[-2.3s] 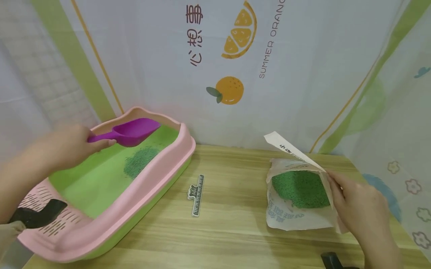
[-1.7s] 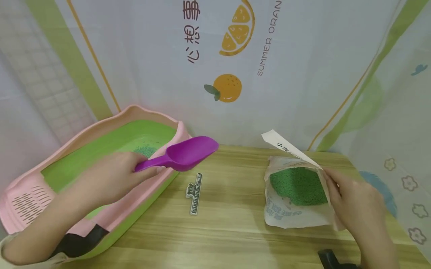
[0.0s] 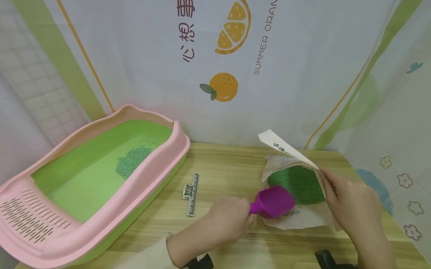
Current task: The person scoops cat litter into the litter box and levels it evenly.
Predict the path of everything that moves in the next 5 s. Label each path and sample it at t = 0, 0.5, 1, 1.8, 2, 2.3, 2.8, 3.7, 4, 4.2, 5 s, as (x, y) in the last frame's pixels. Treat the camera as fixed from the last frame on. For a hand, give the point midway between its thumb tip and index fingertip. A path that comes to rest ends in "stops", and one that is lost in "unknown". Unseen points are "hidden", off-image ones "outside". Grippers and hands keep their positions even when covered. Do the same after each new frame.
purple plastic scoop: (271, 203) (273, 202) (276, 203) (286, 196) (289, 193) (288, 188) (285, 179) (288, 180) (289, 181) stops
left hand: (246, 220) (252, 216) (260, 218) (277, 209) (282, 208) (287, 204) (293, 201) (295, 196) (287, 202) (287, 202) (280, 201)

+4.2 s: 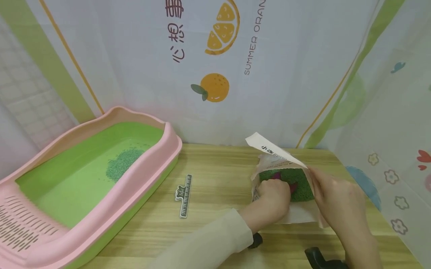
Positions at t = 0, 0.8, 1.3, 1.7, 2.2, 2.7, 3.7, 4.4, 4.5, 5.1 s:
purple plastic scoop: (280, 180) (280, 183) (279, 184) (277, 183) (274, 186) (273, 190) (263, 195) (242, 191) (236, 190) (200, 176)
left hand: (278, 201) (272, 200) (266, 198) (262, 193) (256, 199) (250, 204) (236, 208) (212, 209) (207, 209) (171, 199)

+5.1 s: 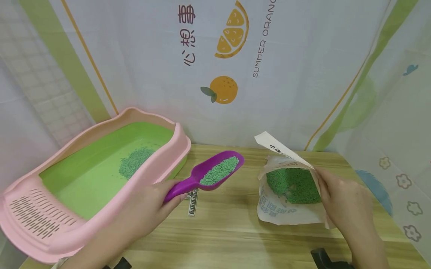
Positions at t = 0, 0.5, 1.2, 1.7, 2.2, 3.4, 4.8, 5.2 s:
purple plastic scoop: (208, 174) (166, 151) (125, 145) (118, 150) (117, 159) (114, 161) hidden (118, 142)
left hand: (180, 196) (140, 173) (103, 163) (96, 164) (92, 170) (91, 164) unknown

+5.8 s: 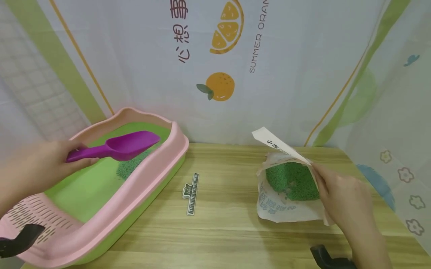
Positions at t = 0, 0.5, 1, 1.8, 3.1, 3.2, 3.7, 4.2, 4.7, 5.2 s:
purple plastic scoop: (121, 147) (153, 159) (208, 179) (254, 193) (264, 190) (265, 188) (269, 187) (274, 184) (277, 182) (278, 181)
left hand: (85, 163) (115, 179) (174, 198) (231, 209) (256, 208) (257, 207) (261, 202) (264, 197) (270, 196) (272, 194)

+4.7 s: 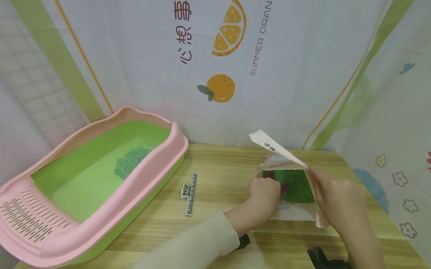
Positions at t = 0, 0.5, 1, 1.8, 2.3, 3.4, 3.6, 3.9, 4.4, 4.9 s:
purple plastic scoop: (275, 184) (276, 183) (277, 182) (277, 182) (277, 182) (274, 184) (273, 184) (268, 187) (267, 190) (265, 191)
left hand: (268, 197) (270, 196) (268, 198) (265, 194) (263, 194) (256, 195) (251, 197) (244, 200) (239, 203) (234, 203)

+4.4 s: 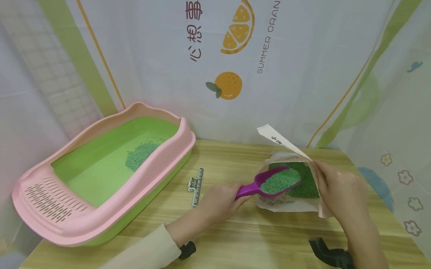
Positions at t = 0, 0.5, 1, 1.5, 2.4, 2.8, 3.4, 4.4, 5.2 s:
purple plastic scoop: (271, 183) (270, 184) (255, 183) (235, 177) (192, 153) (167, 141) (133, 132) (122, 143) (119, 151)
left hand: (244, 195) (239, 195) (224, 195) (203, 193) (158, 173) (138, 161) (104, 153) (95, 156) (95, 160)

